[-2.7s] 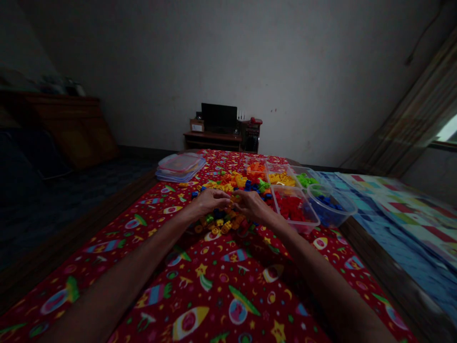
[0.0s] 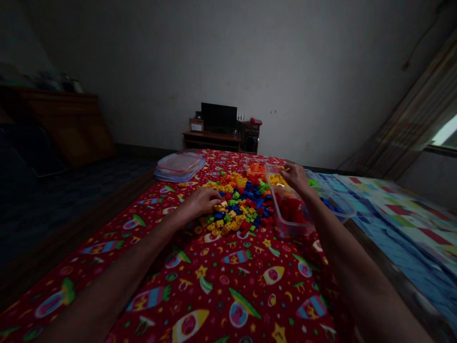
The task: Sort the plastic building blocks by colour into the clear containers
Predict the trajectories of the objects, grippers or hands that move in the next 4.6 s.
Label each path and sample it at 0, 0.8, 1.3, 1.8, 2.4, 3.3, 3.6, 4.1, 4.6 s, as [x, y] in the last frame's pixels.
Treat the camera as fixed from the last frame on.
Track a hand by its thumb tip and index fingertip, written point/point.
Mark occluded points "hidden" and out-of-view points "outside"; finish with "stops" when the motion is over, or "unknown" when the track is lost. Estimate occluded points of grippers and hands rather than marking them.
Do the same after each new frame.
left hand: [221, 202]/[222, 204] [217, 206]/[221, 209] [230, 210]/[234, 206] [238, 207]/[239, 197] [237, 202]/[235, 195] [236, 202]/[237, 202] [236, 204]/[238, 205] [235, 247]/[242, 242] [219, 223]/[219, 219]
right hand: [281, 171]/[280, 171] [239, 226]/[237, 219] [246, 214]/[242, 211] [240, 214]/[235, 208] [243, 207]/[241, 201] [277, 170]/[279, 163] [271, 172]/[269, 171] [249, 203]/[245, 208] [242, 219]/[236, 215]

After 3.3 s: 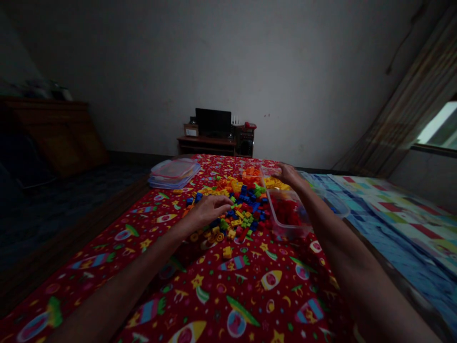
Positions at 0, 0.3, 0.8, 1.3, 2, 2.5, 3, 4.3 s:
left hand: [231, 207]/[233, 207] [232, 209]/[234, 210] [232, 253]/[239, 248] [215, 229]/[216, 225] [220, 221]/[216, 208] [196, 200]/[196, 192] [184, 193]/[185, 192] [222, 199]/[227, 198]
right hand: [272, 173]/[274, 166] [266, 176]/[263, 175] [245, 208]/[241, 212] [238, 224]/[232, 221] [224, 228]/[219, 223] [260, 183]/[260, 186] [272, 171]/[271, 172] [248, 205]/[242, 201]

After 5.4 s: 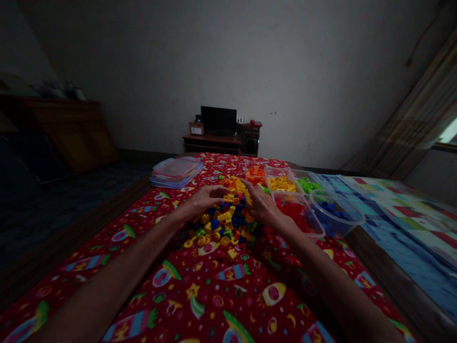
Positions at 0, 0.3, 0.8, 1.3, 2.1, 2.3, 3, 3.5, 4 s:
handful of yellow blocks: [247, 195] [243, 195] [241, 197] [286, 181] hidden hidden hidden hidden hidden
left hand: [230, 202]/[230, 194] [233, 199]/[233, 192] [238, 201]/[237, 192] [228, 202]/[235, 195] [232, 207]/[237, 202] [233, 206]/[236, 207] [241, 215]/[239, 210] [243, 204]/[240, 208] [238, 210]/[241, 210]
right hand: [251, 205]/[241, 180] [246, 204]/[240, 175] [242, 206]/[233, 193] [283, 177]/[285, 169] [239, 212]/[233, 208] [248, 204]/[243, 202] [251, 205]/[248, 203] [245, 204]/[241, 203] [325, 193]/[325, 188]

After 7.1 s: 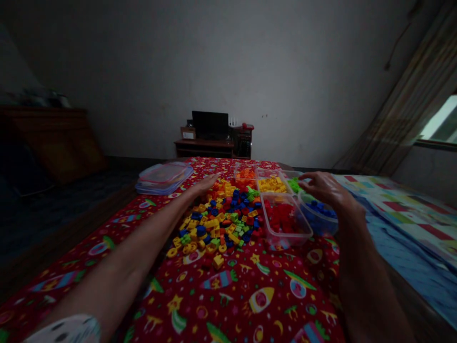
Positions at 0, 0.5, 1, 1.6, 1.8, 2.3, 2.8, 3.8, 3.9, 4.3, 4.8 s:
small orange block: hidden hidden hidden hidden hidden hidden hidden [220, 219] [219, 218] [229, 209] hidden
right hand: [300, 182]/[298, 180] [280, 189]/[277, 187] [267, 195]/[264, 197] [264, 199]/[261, 199] [261, 198]/[258, 200] [246, 211]/[236, 208] [250, 197]/[249, 195] [224, 220]/[219, 221] [224, 221]/[220, 224] [232, 204]/[235, 206] [238, 195]/[245, 199]

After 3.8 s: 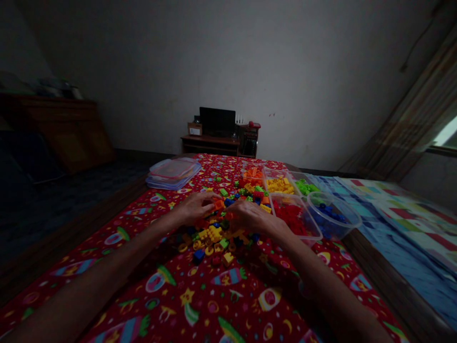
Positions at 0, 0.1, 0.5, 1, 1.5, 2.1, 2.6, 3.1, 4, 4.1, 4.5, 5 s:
long yellow block: [243, 218] [243, 218] [243, 218] [243, 218] [243, 218] [243, 218] hidden hidden [232, 205] [233, 204] [259, 179] hidden
small orange block: [230, 216] [229, 216] [239, 207] hidden hidden hidden hidden hidden hidden hidden hidden hidden
left hand: [217, 206]/[222, 201] [219, 206]/[223, 201] [221, 209]/[222, 208] [237, 250]/[251, 228] [233, 226]/[239, 225] [226, 210]/[230, 210] [225, 221]/[232, 211] [232, 224]/[234, 213] [230, 214]/[233, 213] [231, 214]/[234, 213] [228, 210]/[228, 214] [206, 224]/[217, 219]
right hand: [234, 218]/[228, 219] [234, 219]/[229, 221] [242, 203]/[244, 205] [249, 194]/[254, 199] [257, 181]/[259, 184] [250, 188]/[252, 195] [242, 218]/[237, 216] [249, 202]/[247, 202] [238, 209]/[234, 205] [239, 210]/[235, 205] [261, 184]/[259, 181] [280, 169]/[277, 166]

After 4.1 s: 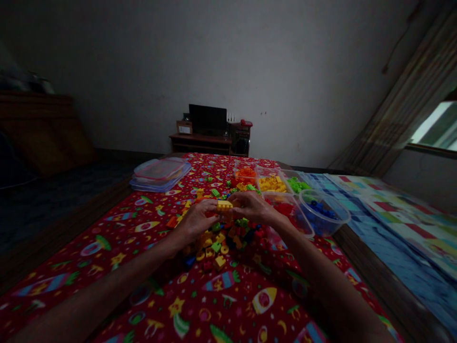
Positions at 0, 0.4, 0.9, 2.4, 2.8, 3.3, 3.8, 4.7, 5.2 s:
long yellow block: [224, 205] [251, 178] hidden hidden hidden hidden hidden hidden hidden
long orange block: hidden hidden hidden [214, 212] [215, 211] [221, 195] hidden hidden hidden
left hand: [223, 216]/[226, 214] [220, 212]/[219, 216] [197, 228]/[209, 221] [205, 211]/[205, 215] [209, 210]/[208, 211] [216, 198]/[215, 188] [237, 166]/[236, 164] [222, 195]/[226, 194] [234, 208]/[243, 203]
right hand: [230, 211]/[226, 206] [253, 184]/[252, 181] [272, 167]/[269, 164] [234, 209]/[233, 209] [231, 207]/[240, 213] [248, 190]/[253, 197] [264, 184]/[267, 191] [246, 190]/[252, 196] [262, 189]/[259, 192]

